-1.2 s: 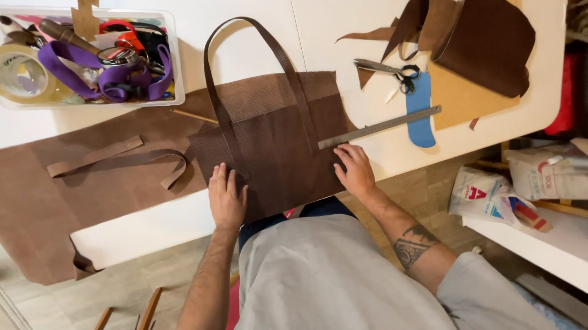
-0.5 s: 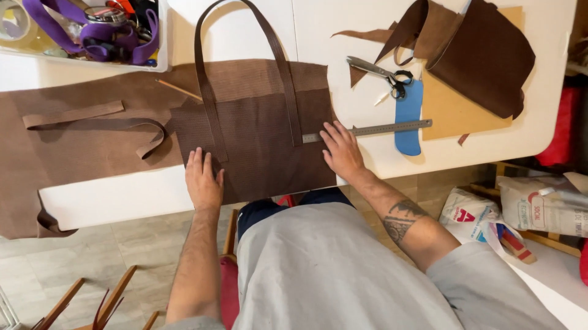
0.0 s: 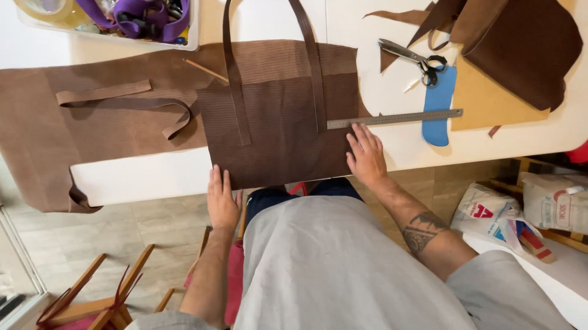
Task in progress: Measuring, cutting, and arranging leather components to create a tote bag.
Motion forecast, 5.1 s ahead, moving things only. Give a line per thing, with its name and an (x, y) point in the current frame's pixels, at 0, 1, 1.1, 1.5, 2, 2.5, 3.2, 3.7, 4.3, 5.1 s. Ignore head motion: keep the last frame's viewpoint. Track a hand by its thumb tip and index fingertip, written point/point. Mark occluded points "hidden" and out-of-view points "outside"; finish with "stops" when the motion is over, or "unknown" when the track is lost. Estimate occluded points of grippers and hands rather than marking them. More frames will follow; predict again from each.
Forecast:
left hand: (241, 189)/(227, 170) (247, 158)/(236, 141) (250, 153)/(240, 135) (251, 147)/(244, 133) (250, 150)/(238, 133) (254, 159)/(246, 147) (236, 154)/(221, 140) (238, 104)/(229, 85) (233, 87)/(226, 82) (205, 76)/(206, 74)
right hand: (348, 153)/(347, 135) (331, 144)/(331, 123) (327, 141)/(328, 117) (369, 131)/(374, 110) (390, 123)/(387, 113) (400, 123)/(396, 113) (390, 119)/(394, 109) (333, 105)/(334, 86) (318, 80)/(321, 74) (331, 94)/(331, 87)

